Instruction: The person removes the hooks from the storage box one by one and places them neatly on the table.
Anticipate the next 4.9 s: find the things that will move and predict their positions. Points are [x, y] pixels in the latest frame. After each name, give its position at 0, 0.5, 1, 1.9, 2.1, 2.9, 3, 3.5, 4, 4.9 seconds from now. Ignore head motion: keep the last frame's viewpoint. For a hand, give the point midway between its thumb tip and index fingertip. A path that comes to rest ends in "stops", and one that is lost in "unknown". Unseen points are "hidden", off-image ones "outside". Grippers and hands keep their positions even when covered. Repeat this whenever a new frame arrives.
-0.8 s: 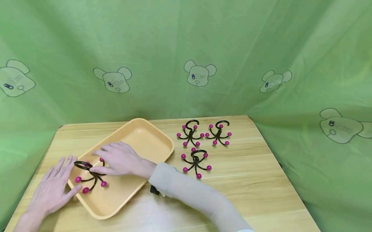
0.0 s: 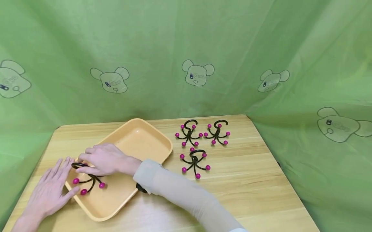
black hook with pink ball tips: [90, 176] [89, 176] [95, 173] [111, 165] [117, 163] [142, 159] [145, 157] [162, 152] [180, 147] [216, 141]
right hand: [90, 166] [92, 165] [99, 162] [118, 153] [123, 151] [149, 144] [153, 143] [172, 136] [191, 130] [233, 126]

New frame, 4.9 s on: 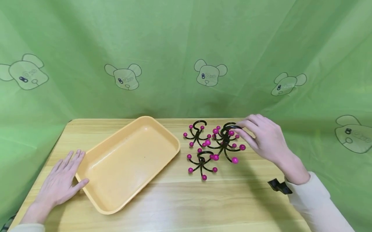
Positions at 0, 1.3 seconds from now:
black hook with pink ball tips: [225, 143] [234, 159]
right hand: [244, 128] [250, 147]

